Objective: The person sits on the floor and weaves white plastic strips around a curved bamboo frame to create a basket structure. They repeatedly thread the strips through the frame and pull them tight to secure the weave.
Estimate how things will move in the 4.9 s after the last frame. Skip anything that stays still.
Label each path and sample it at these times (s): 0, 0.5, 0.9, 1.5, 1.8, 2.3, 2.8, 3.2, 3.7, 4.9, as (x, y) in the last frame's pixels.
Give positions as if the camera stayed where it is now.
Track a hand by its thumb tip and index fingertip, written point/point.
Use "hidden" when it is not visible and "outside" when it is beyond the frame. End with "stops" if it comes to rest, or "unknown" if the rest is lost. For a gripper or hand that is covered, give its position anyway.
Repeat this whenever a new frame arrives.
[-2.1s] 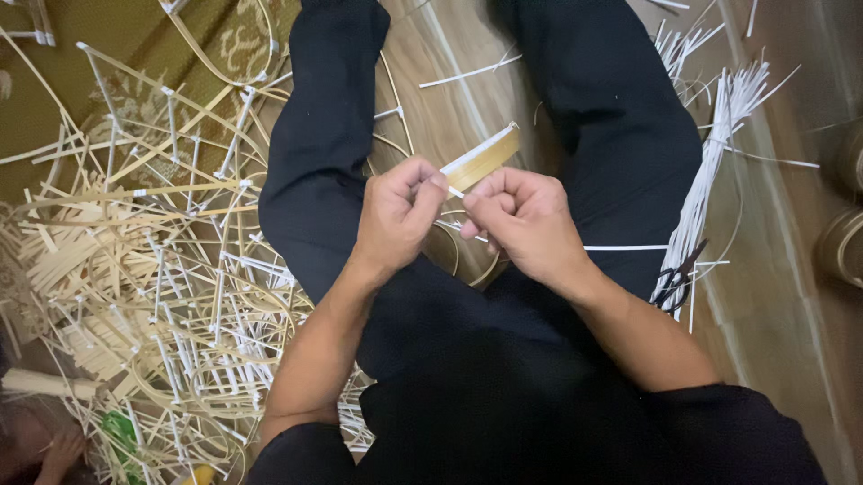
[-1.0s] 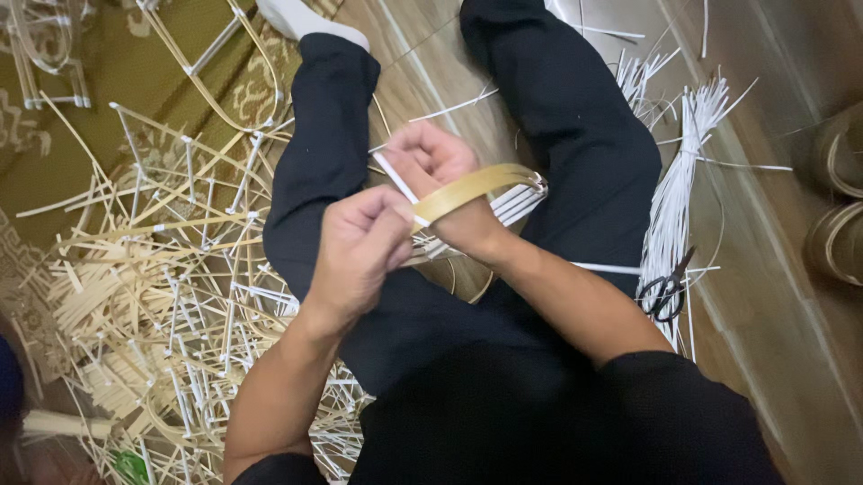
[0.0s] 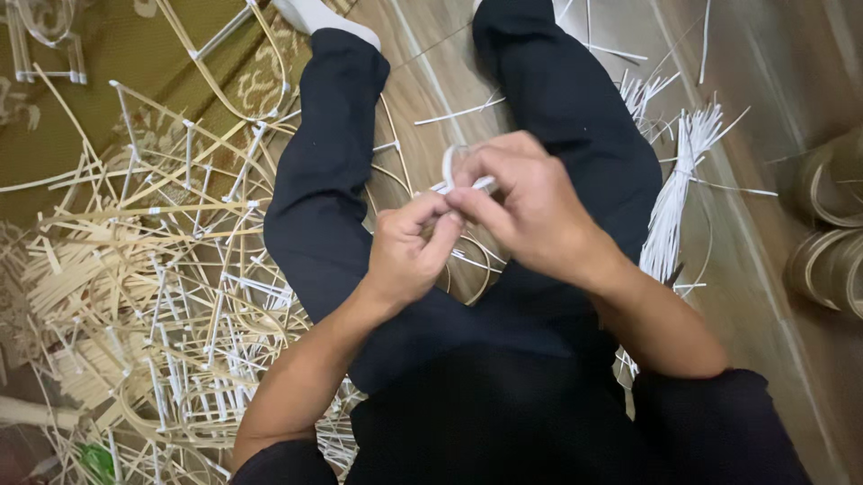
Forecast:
curved bamboo frame with white binding: (458, 209) (462, 192) (474, 183) (433, 120) (252, 57) (385, 231) (381, 221) (388, 226) (389, 226) (388, 217)
white plastic strip: (449, 170) (452, 213) (445, 141) (421, 173) (239, 90) (369, 275) (347, 261) (433, 293) (311, 212) (286, 179)
left hand: (456, 214)/(461, 214) (433, 186)/(434, 193) (433, 189)/(435, 204) (358, 90)/(367, 115) (116, 18)/(148, 60) (349, 266)/(352, 285) (317, 243)/(335, 269) (334, 253)/(350, 273) (336, 261)/(355, 271) (330, 241)/(344, 248)
right hand: (455, 193)/(465, 180) (469, 250)/(466, 248) (467, 257)/(466, 250) (458, 263)/(448, 257) (520, 320)/(509, 291) (366, 295)/(366, 302) (358, 274)/(344, 297) (353, 214)/(334, 223) (282, 198)/(264, 172) (370, 315)/(362, 314)

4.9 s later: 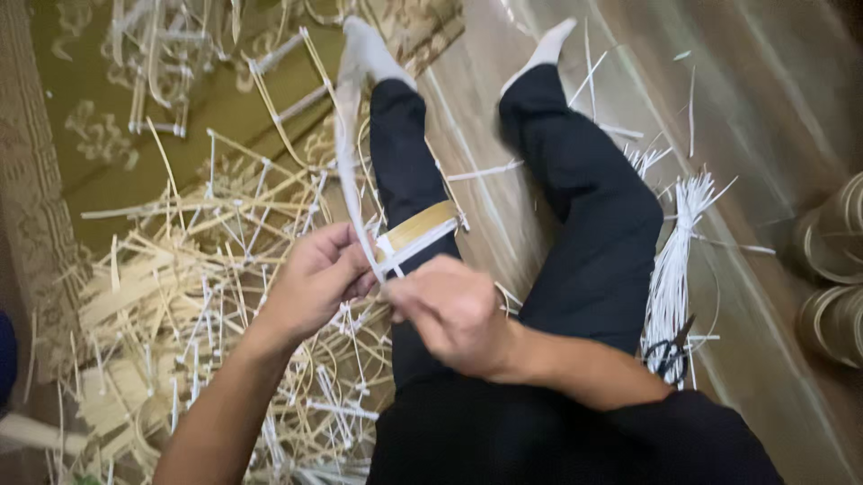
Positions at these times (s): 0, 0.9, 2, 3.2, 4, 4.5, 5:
curved bamboo frame with white binding: (418, 234) (398, 217) (414, 221) (421, 212) (423, 212) (381, 203) (388, 194)
white plastic strip: (351, 189) (394, 290) (359, 211) (395, 145) (383, 168) (419, 306) (405, 284)
left hand: (370, 247)/(379, 256) (353, 206)/(344, 225) (363, 235)/(377, 252) (376, 241)/(381, 253) (374, 223)/(376, 242) (337, 174)/(327, 194) (361, 195)/(351, 208)
right hand: (398, 297)/(392, 293) (440, 301)/(438, 260) (355, 193)/(346, 191) (410, 249)/(403, 253) (399, 268)/(400, 270) (466, 373)/(434, 336) (372, 225)/(369, 231)

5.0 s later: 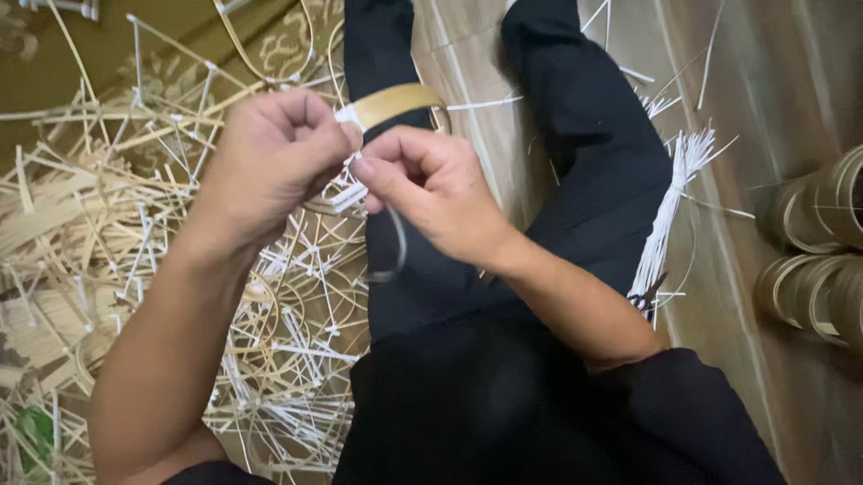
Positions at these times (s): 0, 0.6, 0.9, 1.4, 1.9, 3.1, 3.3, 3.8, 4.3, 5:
curved bamboo frame with white binding: (384, 132) (364, 158) (299, 155) (276, 171) (250, 186) (178, 282) (159, 275) (91, 351) (248, 226) hidden
white plastic strip: (398, 242) (428, 265) (408, 248) (206, 242) (135, 304) (189, 340) (148, 368) (47, 438) (152, 375) (307, 283)
U-shaped bamboo frame with white crossbars: hidden hidden hidden hidden hidden (318, 167) (374, 131) (555, 89) (520, 117) (445, 175)
left hand: (351, 131)/(337, 146) (332, 99)/(333, 127) (172, 84)/(178, 107) (36, 239)/(46, 261) (35, 289)/(69, 324) (147, 269)/(143, 248) (59, 305)/(78, 289) (61, 397)/(78, 393) (186, 285)/(188, 267) (318, 140)/(337, 145)
right hand: (364, 170)/(359, 176) (360, 134)/(359, 147) (330, 141)/(331, 153) (402, 160)/(399, 156) (459, 197)/(455, 165) (568, 144)/(562, 123) (601, 102)/(591, 97) outside (490, 76)/(485, 17) (444, 146)/(422, 108)

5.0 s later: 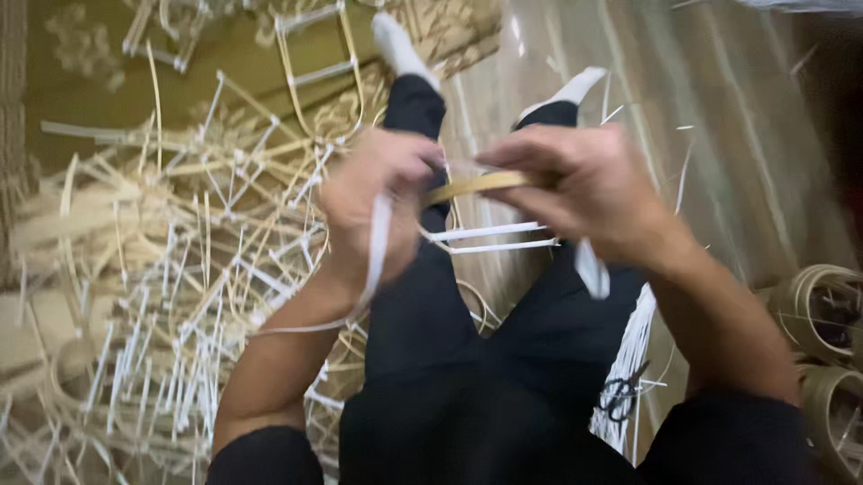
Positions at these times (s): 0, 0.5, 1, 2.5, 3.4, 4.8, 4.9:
U-shaped bamboo frame with white crossbars: (492, 213) (544, 157) (486, 169) (503, 191) (522, 222) (505, 193) (501, 193)
U-shaped bamboo frame with white crossbars: hidden hidden hidden (186, 140) (519, 186) (505, 183) (504, 182)
left hand: (418, 159)/(422, 168) (69, 282)/(90, 294) (322, 378)/(325, 387) (133, 193)/(150, 180) (503, 173)/(512, 194) (505, 177)/(487, 206) (497, 180)/(480, 206)
right hand: (496, 190)/(485, 156) (582, 118)/(579, 113) (540, 158)/(529, 166) (547, 190)/(534, 181) (543, 189)/(539, 172) (517, 182)/(512, 173) (512, 182)/(509, 173)

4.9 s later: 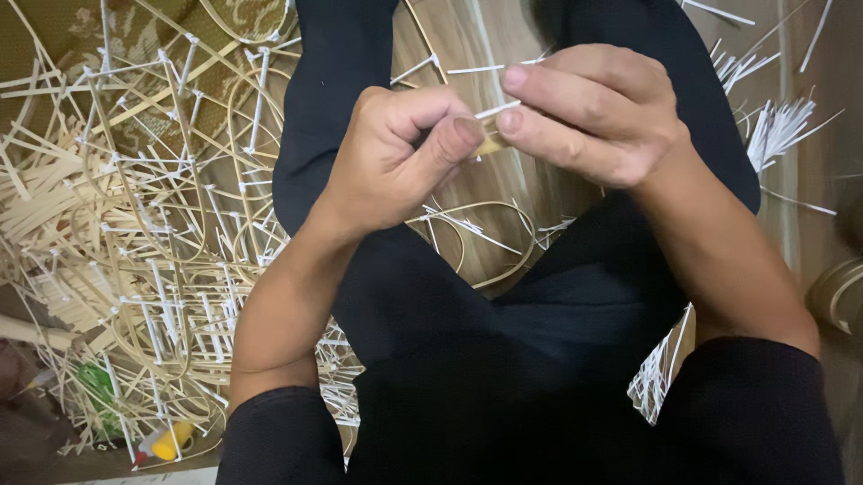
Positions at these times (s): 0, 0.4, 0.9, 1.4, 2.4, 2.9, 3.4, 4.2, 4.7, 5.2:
U-shaped bamboo frame with white crossbars: (491, 137) (501, 98) (463, 109) (470, 113) (463, 118) (505, 129) (524, 120) (527, 152) (531, 154) (509, 169)
U-shaped bamboo frame with white crossbars: (492, 119) (502, 75) (461, 97) (472, 97) (485, 33) outside (523, 56) (507, 135) (533, 130) (507, 154)
left hand: (476, 128)/(466, 159) (483, 140)/(471, 153) (456, 116)/(445, 142) (458, 108)/(448, 130) outside/(416, 10) outside unknown
right hand: (510, 107)/(495, 106) (513, 123)/(503, 127) (482, 102)/(466, 110) (492, 101)/(479, 96) (515, 97)/(488, 102) (520, 156)/(507, 154) (537, 165)/(532, 153) (540, 144)/(536, 132) (544, 145)/(538, 131) (524, 160)/(519, 148)

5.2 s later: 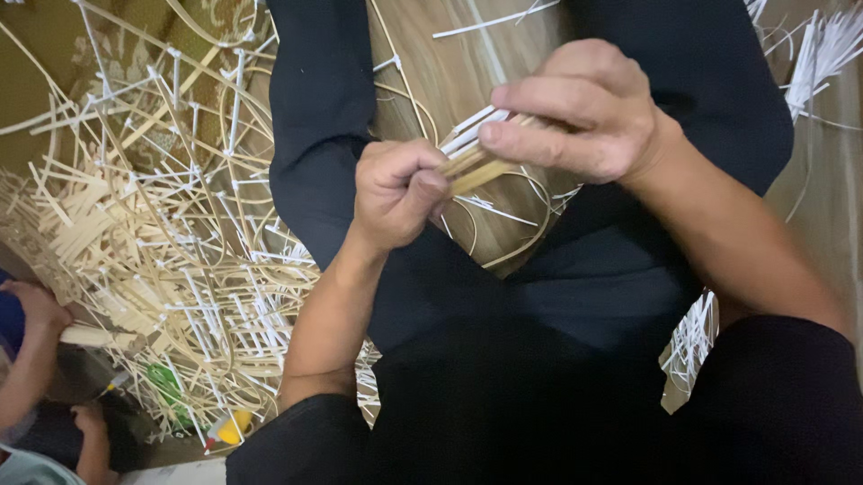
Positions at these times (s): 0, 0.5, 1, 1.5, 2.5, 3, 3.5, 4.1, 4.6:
U-shaped bamboo frame with white crossbars: (475, 155) (472, 144) (471, 142) (477, 142) (493, 144) (494, 139) stops
U-shaped bamboo frame with white crossbars: (469, 137) (468, 126) (469, 124) (477, 124) (491, 125) (492, 118) stops
left hand: (444, 172)/(442, 189) (443, 165)/(435, 183) (440, 177)/(433, 188) (440, 170)/(432, 184) (477, 190)/(473, 199) (476, 186)/(470, 195) (470, 165)/(464, 180) (479, 187)/(476, 206) (474, 164)/(462, 183)
right hand: (491, 140)/(478, 132) (491, 133)/(471, 138) (509, 179)/(490, 134) (515, 173)/(482, 141) (524, 183)/(497, 149) (522, 176)/(494, 144) (513, 166)/(482, 120) (516, 186)/(496, 153) (515, 170)/(480, 120)

